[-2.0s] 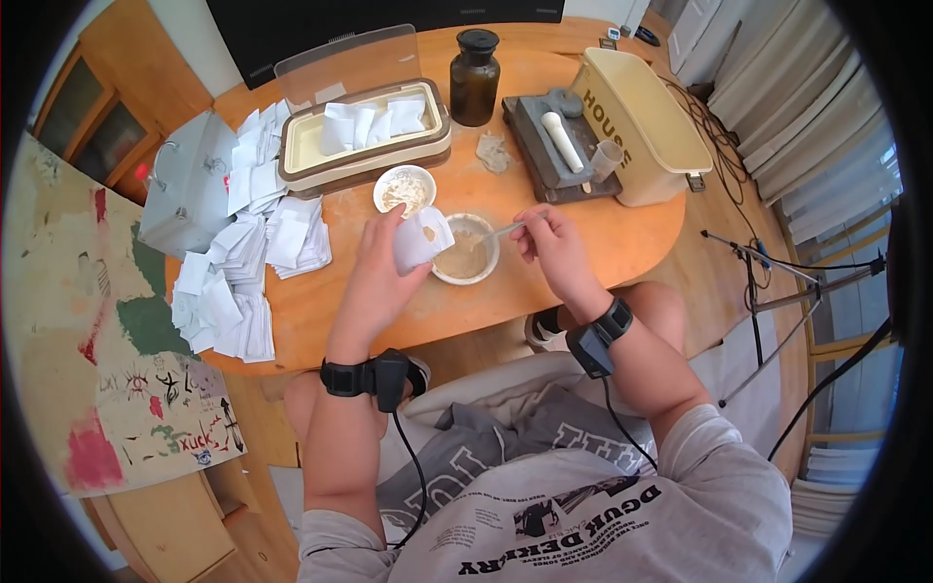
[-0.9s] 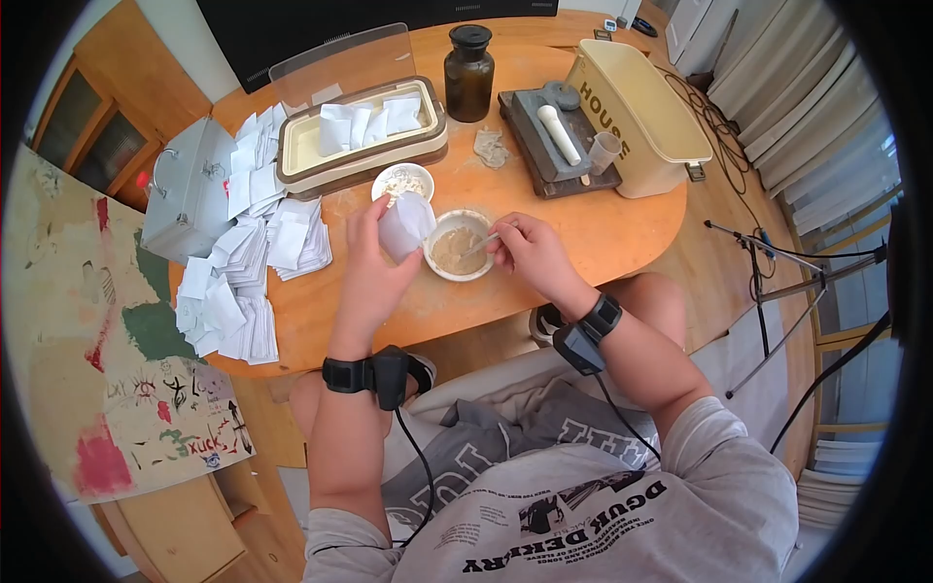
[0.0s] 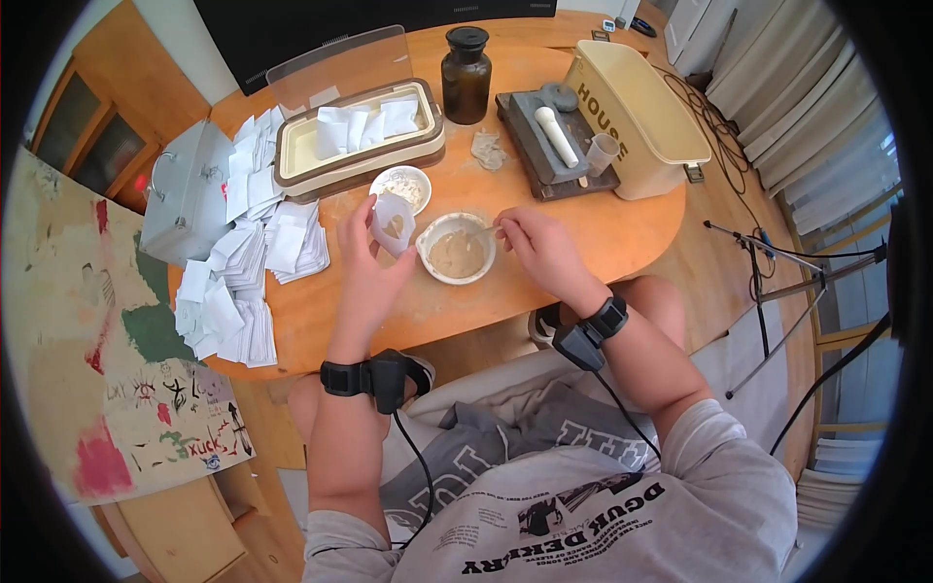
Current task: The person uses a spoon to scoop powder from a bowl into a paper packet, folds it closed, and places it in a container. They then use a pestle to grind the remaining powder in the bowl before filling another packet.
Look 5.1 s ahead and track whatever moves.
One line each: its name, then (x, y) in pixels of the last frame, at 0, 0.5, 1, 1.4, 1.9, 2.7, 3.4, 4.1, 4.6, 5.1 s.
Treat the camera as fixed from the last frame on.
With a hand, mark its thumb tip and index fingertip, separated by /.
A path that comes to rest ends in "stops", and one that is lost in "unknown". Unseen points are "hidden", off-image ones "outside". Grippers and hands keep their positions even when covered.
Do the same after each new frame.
white paper packet: (392, 223) (416, 239) (426, 242) (378, 220) (417, 236) (399, 228) (406, 230) (380, 223) (385, 222) (397, 226)
small metal spoon: (485, 230) (492, 239) (477, 217) (493, 238) (486, 243) (485, 226) (491, 237) (479, 223) (468, 243) (477, 231)
left hand: (410, 252)/(378, 199) (417, 264)/(394, 205) (429, 269)/(406, 208) (404, 244)/(359, 194) (419, 260)/(393, 202) (413, 254)/(380, 203) stops
right hand: (508, 223)/(502, 224) (513, 221)/(500, 229) (510, 217)/(500, 213) (510, 230)/(507, 230) (504, 226)/(493, 235) (509, 226)/(502, 223) (509, 222)/(498, 229) (505, 226)/(498, 220) (486, 248)/(479, 241) (498, 232)/(491, 230)

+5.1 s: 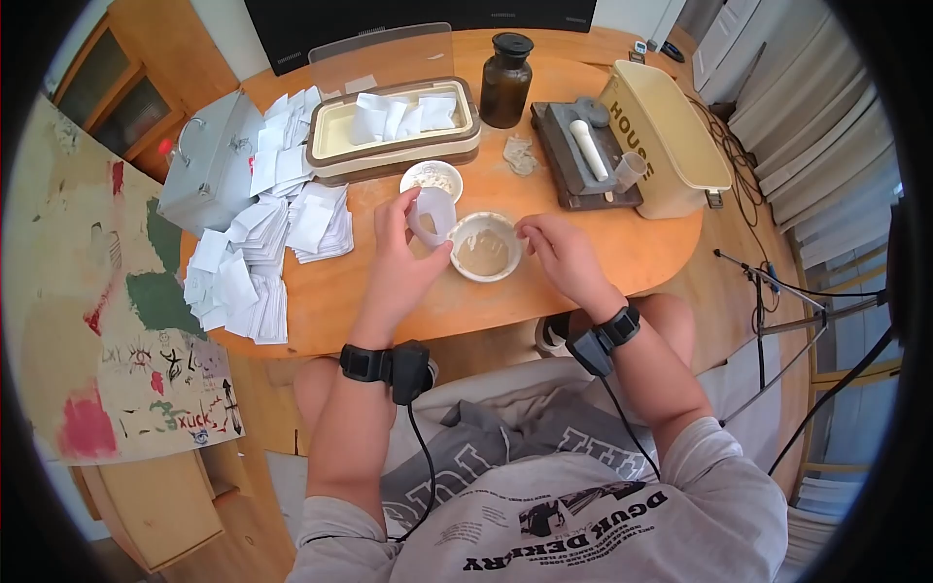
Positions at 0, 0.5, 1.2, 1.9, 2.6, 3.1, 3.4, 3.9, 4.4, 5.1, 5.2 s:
white paper packet: (432, 217) (437, 222) (460, 235) (418, 212) (447, 228) (461, 236) (426, 216) (443, 227) (456, 234) stops
small metal spoon: (507, 232) (518, 249) (527, 213) (513, 252) (514, 252) (511, 218) (517, 239) (521, 243) (524, 220) (510, 255) (512, 254)
left hand: (444, 245)/(415, 191) (446, 248)/(421, 192) (455, 259)/(442, 200) (439, 239)/(403, 184) (447, 249)/(427, 191) (456, 258)/(442, 197) (441, 244)/(412, 188) (447, 252)/(422, 192) (455, 257)/(437, 197) stops
right hand: (528, 234)/(521, 232) (529, 239)/(522, 246) (560, 203)/(546, 207) (529, 249)/(520, 245) (533, 238)/(520, 247) (544, 226)/(536, 218) (535, 241)/(529, 235) (542, 231)/(528, 238) (554, 231)/(544, 224) (530, 239)/(520, 249) (533, 237)/(520, 246)

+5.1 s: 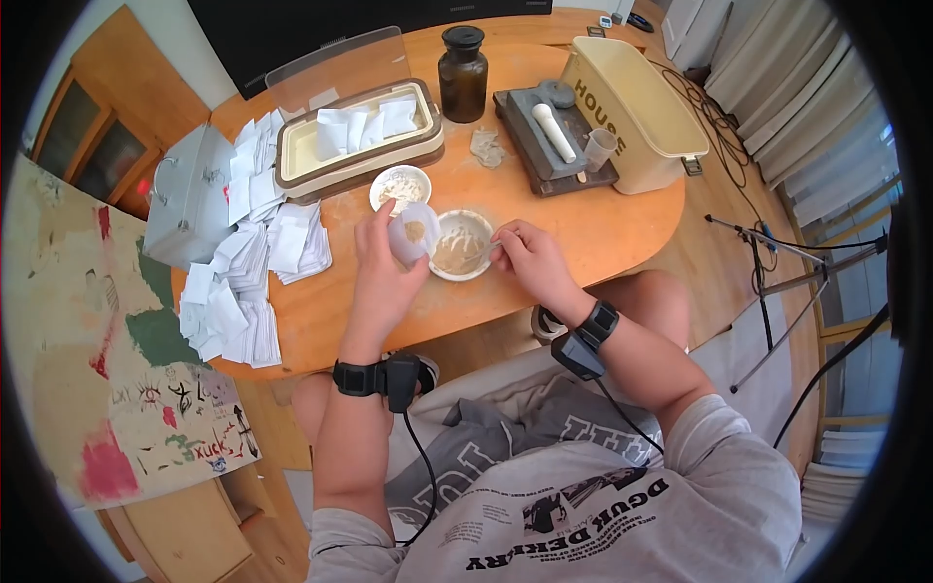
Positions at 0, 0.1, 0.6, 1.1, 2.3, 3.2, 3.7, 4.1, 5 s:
white paper packet: (414, 233) (418, 235) (430, 238) (370, 220) (394, 221) (394, 221) (415, 233) (427, 237) (423, 235)
small metal spoon: (484, 251) (486, 249) (461, 224) (466, 236) (473, 247) (489, 247) (498, 231) (484, 215) (500, 218)
left hand: (421, 257)/(391, 201) (423, 259)/(395, 202) (429, 262)/(407, 203) (398, 239)/(357, 198) (414, 246)/(377, 201) (411, 246)/(376, 200) (422, 256)/(389, 204) (434, 261)/(406, 205) (429, 259)/(398, 203)
right hand: (503, 232)/(494, 244) (505, 230)/(494, 240) (504, 218)/(494, 215) (489, 238)/(484, 230) (491, 243)/(483, 241) (504, 234)/(496, 237) (525, 211)/(512, 221) (517, 218)/(505, 215) (527, 203)/(515, 211)

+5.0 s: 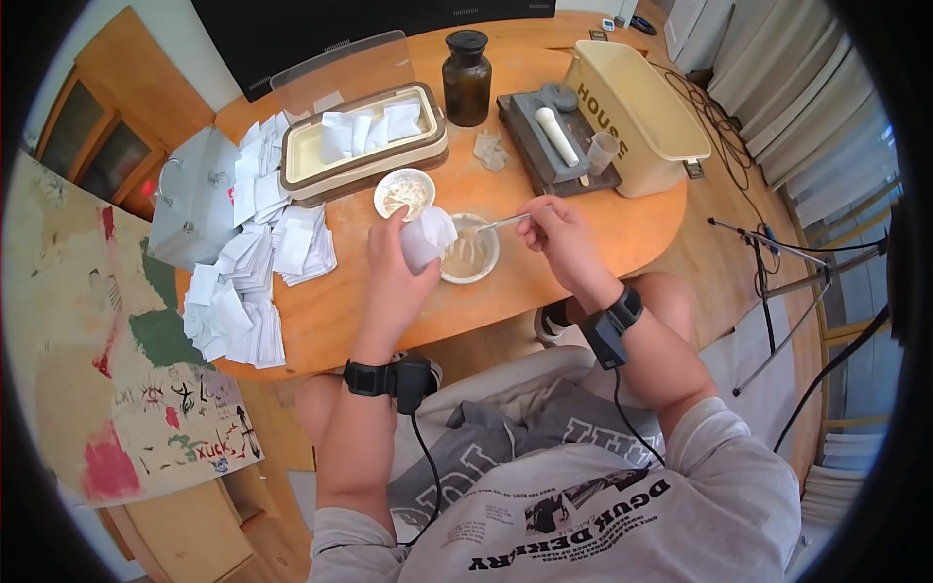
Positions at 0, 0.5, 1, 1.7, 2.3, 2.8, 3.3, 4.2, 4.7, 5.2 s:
white paper packet: (427, 238) (398, 225) (400, 226) (409, 228) (399, 225) (430, 239) (389, 226) (397, 226) (403, 226) (405, 227)
small metal spoon: (503, 222) (493, 225) (490, 255) (499, 216) (491, 253) (471, 228) (486, 256) (490, 255) (493, 249) (491, 240)
left hand: (433, 261)/(403, 206) (419, 249)/(382, 205) (417, 250)/(379, 204) (424, 250)/(389, 204) (414, 249)/(378, 203) (439, 261)/(412, 208) (410, 245)/(371, 205) (416, 249)/(380, 203) (422, 250)/(387, 203) (422, 250)/(389, 202)
right hand: (529, 206)/(518, 214) (519, 227)/(512, 224) (508, 241)/(494, 249) (524, 226)/(519, 221) (509, 239)/(498, 248) (508, 233)/(502, 225) (506, 259)/(497, 252) (512, 247)/(508, 242) (514, 239)/(513, 235) (514, 233)/(511, 234)

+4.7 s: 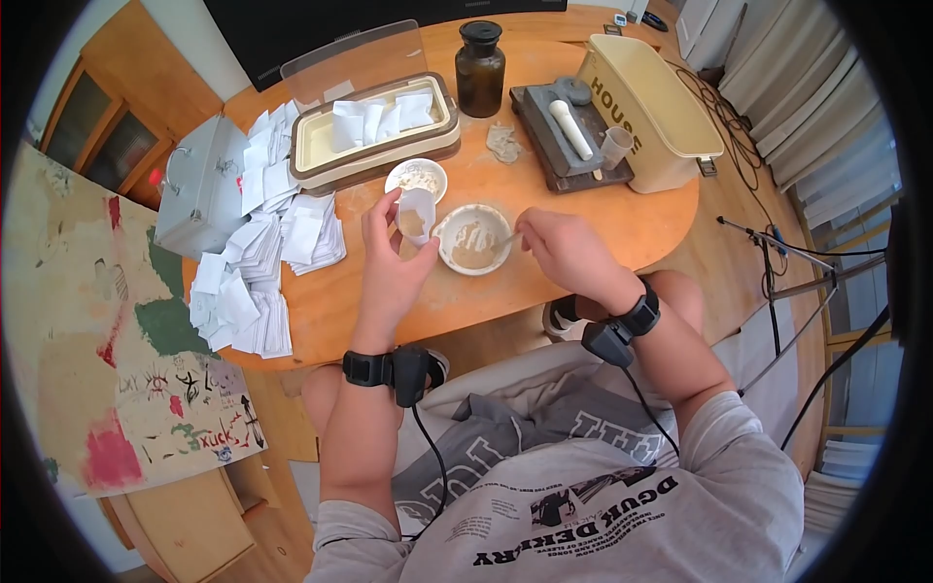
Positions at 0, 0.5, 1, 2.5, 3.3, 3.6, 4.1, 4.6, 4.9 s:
white paper packet: (415, 216) (418, 217) (419, 217) (406, 215) (437, 225) (419, 219) (411, 218) (435, 223) (426, 221)
small metal spoon: (506, 240) (504, 232) (494, 251) (494, 250) (503, 206) (508, 214) (492, 253) (523, 198) (515, 197)
right hand: (528, 231)/(527, 227) (527, 226)/(524, 226) (518, 235)/(507, 244) (522, 250)/(516, 246) (529, 213)/(517, 210) (531, 231)/(526, 219) (510, 251)/(504, 252) (548, 202)/(536, 205) (544, 218)/(537, 206)

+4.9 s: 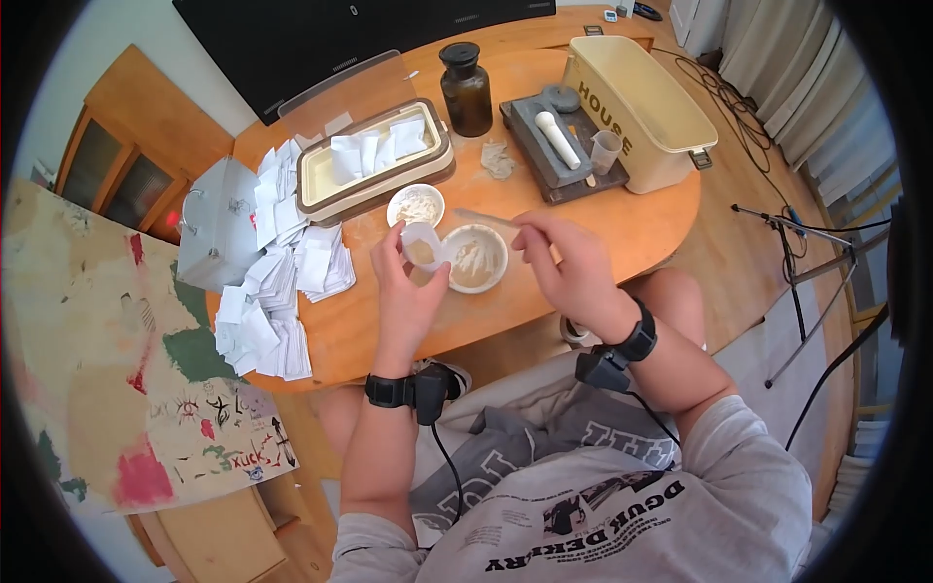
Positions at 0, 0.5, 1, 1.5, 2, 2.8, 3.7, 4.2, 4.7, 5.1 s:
white paper packet: (421, 246) (415, 244) (479, 271) (484, 257) (319, 172) (317, 158) (323, 141) (326, 166) stops
small metal spoon: (493, 219) (492, 259) (494, 256) (495, 252) (497, 248) (493, 242) (493, 245) (494, 245) (497, 252) (482, 258)
white paper packet: (313, 264) (313, 264) (313, 264) (313, 264) (313, 264) (313, 264) (313, 264) (313, 264) (313, 264) (320, 228)
left hand: (443, 265)/(404, 225) (440, 251)/(416, 230) (470, 262)/(477, 252) (500, 279)/(476, 228) (338, 177)/(310, 169) (332, 167)/(302, 159) (319, 153)/(312, 154) (293, 185)/(285, 188) (327, 278)/(296, 246) (339, 250)/(303, 213)
right hand: (523, 236)/(515, 225) (523, 243)/(522, 231) (496, 265)/(482, 245) (501, 266)/(488, 239) (515, 253)/(501, 230) (516, 254)/(502, 245) (517, 264)/(501, 257) (519, 257)/(507, 247) (524, 237)/(512, 231) (511, 254)/(519, 234)

